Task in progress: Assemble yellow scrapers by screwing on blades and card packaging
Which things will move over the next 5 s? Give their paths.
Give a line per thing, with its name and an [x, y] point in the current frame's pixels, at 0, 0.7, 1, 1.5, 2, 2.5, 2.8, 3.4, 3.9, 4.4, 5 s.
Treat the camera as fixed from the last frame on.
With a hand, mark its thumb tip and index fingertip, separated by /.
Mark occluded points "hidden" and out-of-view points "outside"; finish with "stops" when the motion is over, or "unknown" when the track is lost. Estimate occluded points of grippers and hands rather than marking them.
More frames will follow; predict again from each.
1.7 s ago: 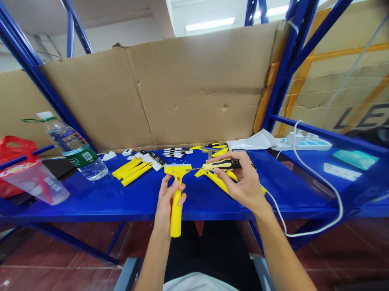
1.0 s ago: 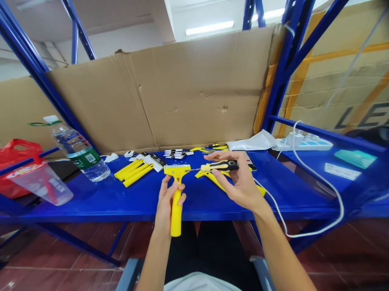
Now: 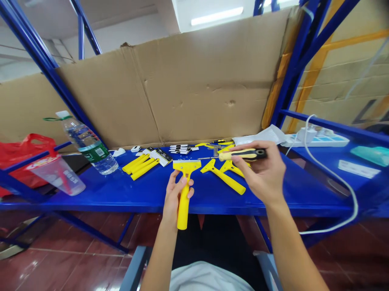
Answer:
yellow scraper: [184, 192] [186, 192] [187, 192] [189, 193] [193, 188] [204, 184] [201, 185] stops
black and yellow screwdriver: [239, 154] [229, 164] [226, 163] [230, 166] [231, 163] [232, 159] [231, 159] [233, 163] stops
left hand: [187, 176]/[179, 169] [190, 177]/[182, 170] [191, 178]/[183, 170] [195, 180]/[186, 173] [201, 173]/[190, 169] [209, 166]/[199, 161] [206, 168]/[196, 164] stops
right hand: [231, 156]/[245, 148] [220, 168]/[235, 157] [218, 168]/[230, 156] [218, 169]/[231, 159] [220, 167]/[234, 158] [223, 165]/[232, 149] [221, 166]/[232, 151] [221, 168]/[236, 156] [222, 169]/[234, 155] [222, 170]/[234, 153] [221, 171]/[235, 151]

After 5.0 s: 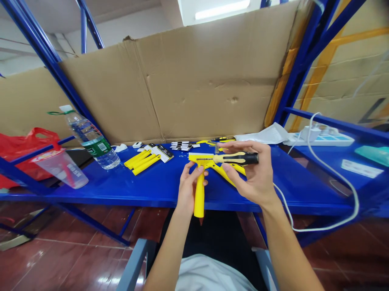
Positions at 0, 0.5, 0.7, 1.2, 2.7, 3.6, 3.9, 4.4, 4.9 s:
right hand: [221, 166]/[236, 147] [220, 165]/[239, 148] [221, 165]/[233, 148] [222, 161]/[230, 151] [222, 163]/[243, 149] [219, 167]/[243, 150] [217, 166]/[242, 149] [219, 160]/[248, 143] [218, 164]/[242, 149]

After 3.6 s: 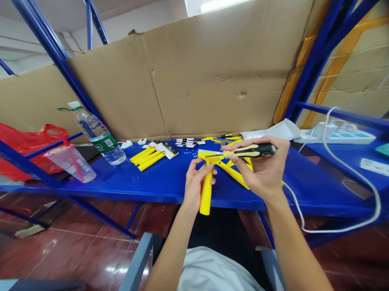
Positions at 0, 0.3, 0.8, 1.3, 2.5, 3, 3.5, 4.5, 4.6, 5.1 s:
yellow scraper: [207, 181] [207, 181] [208, 181] [208, 181] [207, 165] [219, 150] [237, 138] [242, 142] [246, 144] [261, 134]
black and yellow screwdriver: [246, 152] [245, 151] [249, 150] [246, 151] [233, 161] [233, 156] [245, 152] [255, 149] [257, 149] [275, 148]
black and white packaging card: hidden hidden hidden hidden hidden hidden [183, 139] [197, 129] [200, 129] [224, 141]
left hand: [215, 165]/[203, 161] [215, 165]/[203, 161] [215, 165]/[203, 161] [215, 164]/[203, 161] [206, 143]/[202, 143] [213, 116]/[217, 122] [190, 138]/[182, 135] [193, 133]/[188, 126] [197, 135]/[194, 134] [215, 151]/[218, 153]
right hand: [228, 163]/[254, 145] [226, 162]/[253, 144] [227, 156]/[260, 138] [227, 161]/[253, 145] [213, 164]/[222, 161] [218, 154]/[225, 148] [227, 146]/[230, 137] [233, 142]/[244, 148] [236, 141]/[244, 145] [258, 134]/[259, 137]

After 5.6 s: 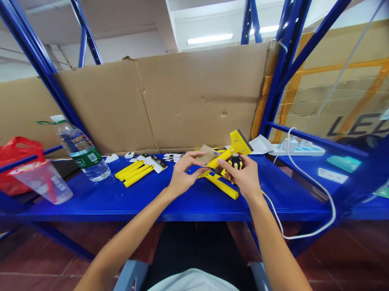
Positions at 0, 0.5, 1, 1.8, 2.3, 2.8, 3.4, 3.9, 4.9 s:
yellow scraper: [225, 155] [204, 170] [190, 215] [186, 242] [196, 211] [194, 200] [182, 204] [186, 203] [144, 179]
black and yellow screwdriver: [235, 164] [227, 170] [218, 178] [213, 186] [233, 171] [230, 172] [222, 175] [226, 171] [241, 170]
black and white packaging card: [205, 158] [199, 181] [188, 203] [178, 209] [198, 183] [195, 183] [177, 177] [189, 178] [161, 169]
left hand: [208, 169]/[204, 165] [196, 182]/[201, 186] [190, 203]/[195, 205] [185, 211]/[185, 238] [191, 206]/[208, 210] [203, 205]/[197, 187] [184, 189]/[183, 185] [190, 191]/[188, 182] [158, 165]/[153, 161]
right hand: [218, 159]/[225, 160] [208, 169]/[214, 168] [199, 180]/[205, 182] [194, 194]/[196, 190] [213, 168]/[216, 168] [209, 167]/[214, 169] [201, 175]/[204, 163] [205, 172]/[209, 164] [223, 170]/[225, 167]

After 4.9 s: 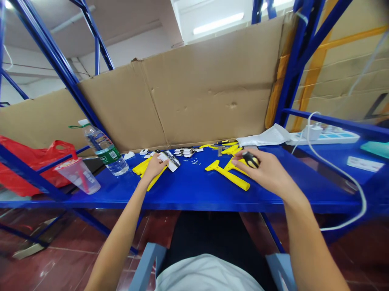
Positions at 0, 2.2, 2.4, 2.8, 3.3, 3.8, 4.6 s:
black and yellow screwdriver: [251, 160] [230, 165] [227, 164] [218, 170] [224, 166] [224, 166] [225, 169]
yellow scraper: [229, 175] [216, 158] [217, 156] [212, 163] [217, 160] [217, 159] [213, 162]
metal scraper blade: hidden hidden hidden hidden hidden [214, 132] [202, 135]
right hand: [232, 161]/[234, 158] [216, 169]/[222, 162] [214, 167]/[220, 161] [206, 168]/[211, 164] [213, 164]/[215, 160] [213, 165]/[215, 161] [213, 169]/[213, 163]

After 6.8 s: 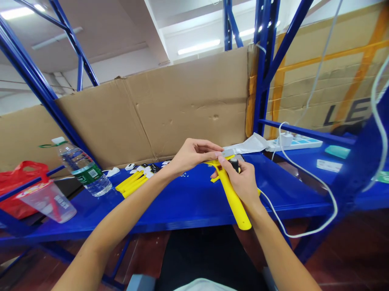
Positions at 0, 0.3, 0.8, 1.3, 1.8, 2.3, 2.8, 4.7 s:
black and yellow screwdriver: [235, 166] [248, 164] [263, 161] [272, 157] [244, 162] [232, 166] [216, 170] hidden
yellow scraper: [230, 191] [242, 191] [251, 186] [258, 181] [247, 185] [236, 191] [219, 194] [174, 191]
metal scraper blade: [222, 154] [234, 152] [241, 148] [247, 145] [222, 158] hidden hidden [161, 165]
yellow clamp plate: hidden hidden hidden [199, 154] [202, 141] [216, 159] [206, 161] [162, 169]
left hand: [225, 155]/[224, 152] [236, 153]/[235, 149] [233, 133]/[237, 139] [198, 157]/[199, 157] [200, 144]/[203, 143] [208, 168]/[222, 163] [200, 168]/[203, 163] [157, 172]/[160, 174]
right hand: [217, 156]/[218, 172] [228, 154]/[229, 174] [240, 150]/[243, 163] [248, 148]/[250, 161] [227, 156]/[229, 169] [216, 162]/[218, 174] [201, 168]/[201, 176] [225, 159]/[234, 152]

